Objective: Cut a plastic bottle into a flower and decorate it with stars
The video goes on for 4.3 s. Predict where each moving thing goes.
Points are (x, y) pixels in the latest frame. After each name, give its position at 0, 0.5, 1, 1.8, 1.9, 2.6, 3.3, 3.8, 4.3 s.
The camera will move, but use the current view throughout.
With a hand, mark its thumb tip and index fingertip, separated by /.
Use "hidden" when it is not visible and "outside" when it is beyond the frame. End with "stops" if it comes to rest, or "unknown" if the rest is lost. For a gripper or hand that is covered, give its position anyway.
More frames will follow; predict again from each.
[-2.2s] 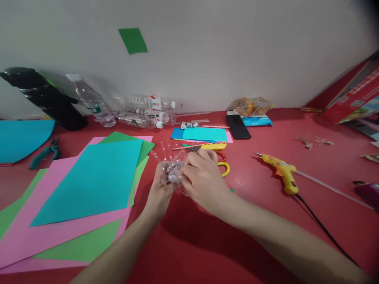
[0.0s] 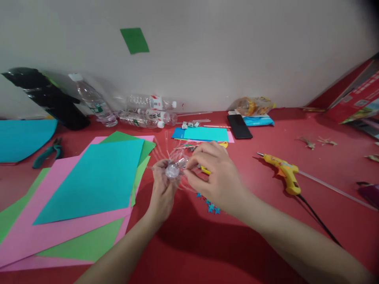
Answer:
clear plastic bottle flower: (173, 169) (172, 169) (173, 169) (167, 173) stops
right hand: (188, 168)/(190, 173) (194, 161)/(194, 166) (199, 160)/(194, 160) (190, 177)/(190, 185) (189, 178)/(189, 185) (186, 185)/(184, 190) (187, 180)/(190, 182) (185, 181)/(182, 181) (183, 177)/(182, 181)

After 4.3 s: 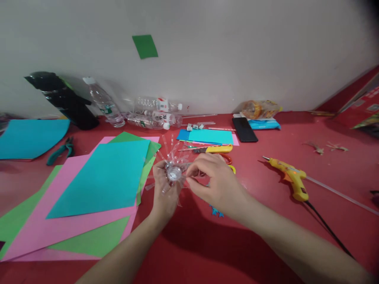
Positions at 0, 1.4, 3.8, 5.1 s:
right hand: (190, 177)/(190, 181) (189, 176)/(186, 180) (208, 161)/(208, 168) (210, 153)/(207, 155)

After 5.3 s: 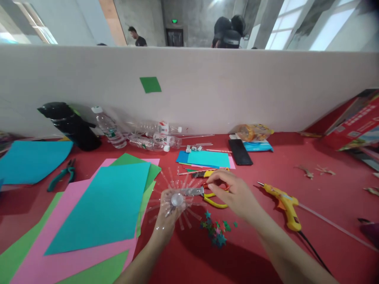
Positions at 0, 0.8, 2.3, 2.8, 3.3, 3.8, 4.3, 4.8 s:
clear plastic bottle flower: (178, 200) (178, 202) (176, 192) (178, 193) (171, 193) (171, 195) (160, 192) (161, 192)
scissors with yellow and red handles: (204, 192) (204, 192) (228, 193) (226, 193) (228, 198) (216, 190) (219, 217) (217, 217)
left hand: (186, 204)/(175, 195) (184, 203)/(178, 192) (177, 200)/(170, 188) (172, 197)/(171, 189) (167, 192)/(170, 193) (169, 191)/(173, 201) (157, 184)/(160, 195) (158, 185)/(159, 192)
right hand: (212, 185)/(210, 188) (205, 201)/(202, 206) (219, 202)/(226, 205) (218, 203)/(226, 202) (218, 205)/(227, 205) (220, 196)/(222, 188) (216, 227)/(230, 226) (214, 222)/(229, 223)

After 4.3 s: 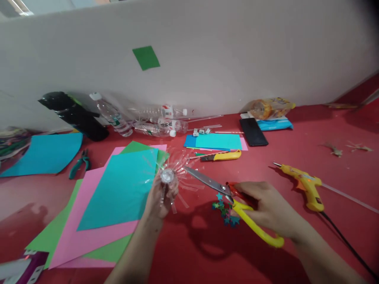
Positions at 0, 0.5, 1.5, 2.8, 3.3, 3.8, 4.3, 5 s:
scissors with yellow and red handles: (232, 199) (229, 198) (228, 199) (232, 205) (225, 207) (225, 204) stops
left hand: (164, 169)/(169, 179) (165, 170)/(168, 176) (167, 169)/(169, 178) (162, 173)/(165, 170) (164, 174)/(165, 165) (166, 175)/(167, 164) stops
right hand: (229, 209)/(244, 207) (226, 204)/(242, 204) (228, 205)/(244, 207) (228, 213)/(245, 215) (224, 216)/(237, 217) (222, 212)/(239, 214) stops

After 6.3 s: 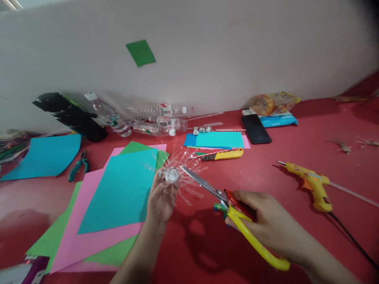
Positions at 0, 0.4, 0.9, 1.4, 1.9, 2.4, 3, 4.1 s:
clear plastic bottle flower: (172, 175) (173, 175) (173, 175) (173, 175) (172, 177) (172, 176) (154, 172) (155, 153)
scissors with yellow and red handles: (229, 205) (228, 205) (230, 203) (229, 205) (229, 203) (229, 203) (232, 197) (242, 189)
left hand: (169, 181)/(163, 171) (171, 182)/(164, 171) (170, 180)/(164, 171) (169, 180)/(165, 172) (170, 184)/(163, 179) (171, 185)/(163, 179) (156, 182)/(146, 177) (160, 162)/(144, 160)
right hand: (225, 215)/(238, 218) (225, 213)/(236, 217) (227, 211)/(246, 216) (225, 214)/(240, 215) (226, 212)/(241, 215) (227, 210)/(241, 213) (229, 207)/(239, 205) (232, 201)/(254, 206)

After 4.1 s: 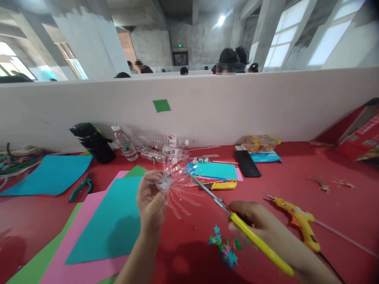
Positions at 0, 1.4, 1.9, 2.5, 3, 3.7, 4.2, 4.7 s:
right hand: (224, 224)/(242, 230) (232, 229)/(234, 230) (231, 230)/(241, 236) (228, 229)/(240, 237) (229, 227)/(244, 235) (226, 230)/(242, 240) stops

